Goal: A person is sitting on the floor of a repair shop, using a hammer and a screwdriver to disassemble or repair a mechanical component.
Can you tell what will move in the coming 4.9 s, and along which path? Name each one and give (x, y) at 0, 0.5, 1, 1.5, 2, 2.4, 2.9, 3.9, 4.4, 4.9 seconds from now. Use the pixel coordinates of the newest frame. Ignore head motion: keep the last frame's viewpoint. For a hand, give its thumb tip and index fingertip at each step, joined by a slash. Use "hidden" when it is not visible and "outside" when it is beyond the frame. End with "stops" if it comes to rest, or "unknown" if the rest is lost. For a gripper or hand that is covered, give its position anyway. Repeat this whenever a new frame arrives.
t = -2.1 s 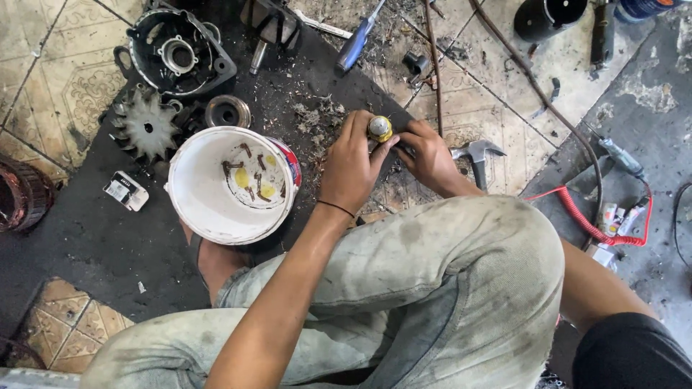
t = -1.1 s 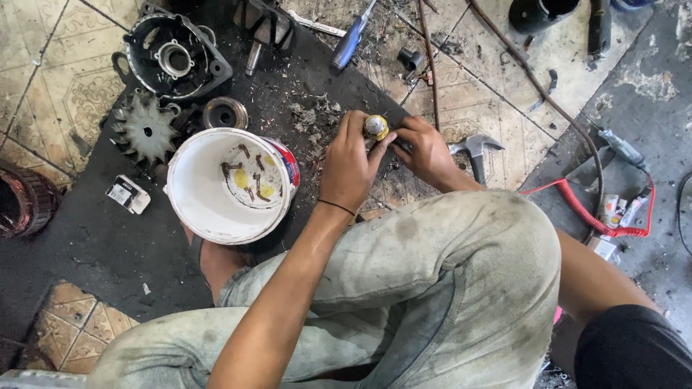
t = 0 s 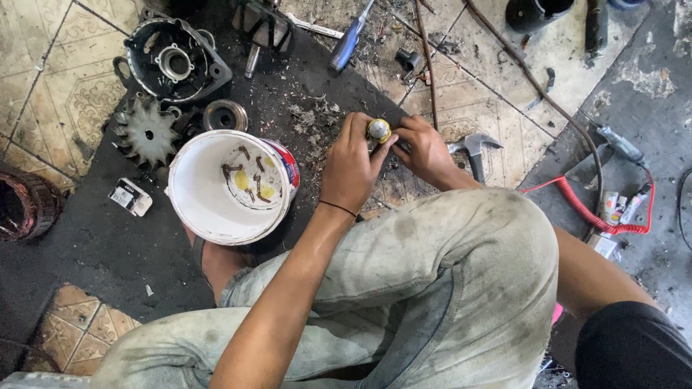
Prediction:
claw hammer with black handle: (475, 156) (475, 156) (475, 156) (475, 156) (475, 156) (475, 156) (475, 156) (475, 156) (475, 156) (504, 131)
right hand: (393, 146)/(392, 140) (392, 146)/(393, 141) (394, 148)/(393, 142) (393, 147)/(394, 142) (392, 146)/(398, 143) (391, 147)/(398, 144) (416, 153)/(421, 134) (468, 192)/(480, 173) (489, 199)/(499, 176) (515, 163)/(517, 135)

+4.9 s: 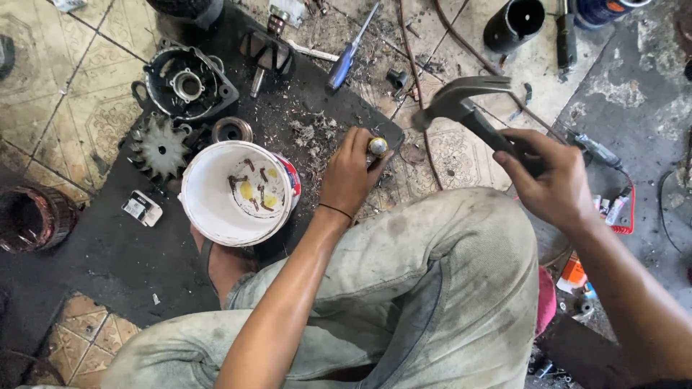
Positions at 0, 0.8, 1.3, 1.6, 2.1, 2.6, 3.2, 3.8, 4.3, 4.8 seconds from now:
claw hammer with black handle: (482, 126) (454, 135) (463, 135) (466, 135) (470, 134) (468, 136) (439, 163) (439, 142) (411, 153) (406, 153)
left hand: (390, 152)/(369, 141) (388, 149)/(370, 141) (387, 151)/(370, 140) (384, 153)/(372, 139) (377, 160)/(376, 141) (377, 161)/(378, 142) (382, 160)/(379, 130) (387, 156)/(393, 138) (383, 152)/(379, 140) (383, 155)/(385, 139)
right hand: (500, 161)/(500, 135) (479, 169)/(478, 139) (481, 171)/(479, 142) (480, 171)/(479, 141) (480, 170)/(480, 142) (481, 170)/(480, 141) (478, 162)/(463, 144) (494, 138)/(476, 120) (477, 140)/(450, 119) (484, 140)/(456, 115)

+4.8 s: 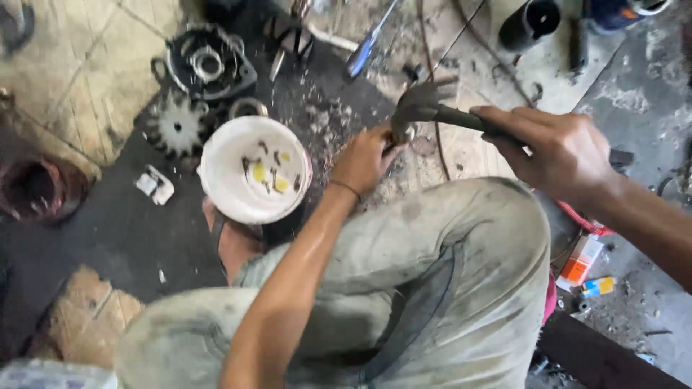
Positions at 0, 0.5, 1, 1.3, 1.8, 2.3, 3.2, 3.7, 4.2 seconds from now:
claw hammer with black handle: (463, 119) (465, 120) (516, 91) (524, 96) (495, 112) (493, 115) (492, 115) (490, 117) (467, 134)
yellow-handled screwdriver with metal cap: (401, 135) (396, 129) (399, 124) (386, 109) (389, 118) (393, 122) (396, 125) (400, 129) (397, 134)
left hand: (397, 146)/(400, 130) (399, 134)/(399, 109) (401, 133)/(400, 109) (400, 124)/(382, 103) (403, 130)/(385, 108) (404, 132)/(387, 108) (405, 135)/(391, 114) stops
right hand: (504, 134)/(480, 107) (512, 128)/(494, 104) (542, 119)/(535, 88) (537, 132)/(541, 99) (512, 152)/(514, 118) (509, 153)/(513, 117) (508, 153)/(512, 118) (508, 152)/(510, 115) (499, 144)/(484, 121)

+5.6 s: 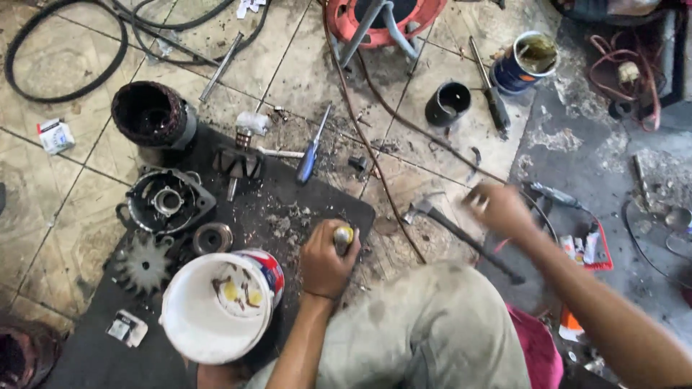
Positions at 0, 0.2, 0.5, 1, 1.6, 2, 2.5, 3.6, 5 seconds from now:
yellow-handled screwdriver with metal cap: (343, 238) (347, 238) (345, 233) (343, 223) (296, 217) (299, 213) (305, 210) (314, 214) (317, 219)
small dark mechanical component: hidden (500, 84) (491, 33) (441, 111) (358, 238) stops
left hand: (356, 230)/(345, 230) (356, 230)/(345, 228) (355, 225)/(344, 227) (354, 226)/(337, 219) (315, 217)/(314, 213) (301, 207)/(313, 204) (310, 205)/(319, 202) (321, 215)/(333, 212) (324, 218)/(333, 214)
right hand: (465, 199)/(470, 194) (491, 82)/(495, 85) (488, 47)/(494, 37) (456, 83)/(451, 74) (349, 239)/(347, 231) stops

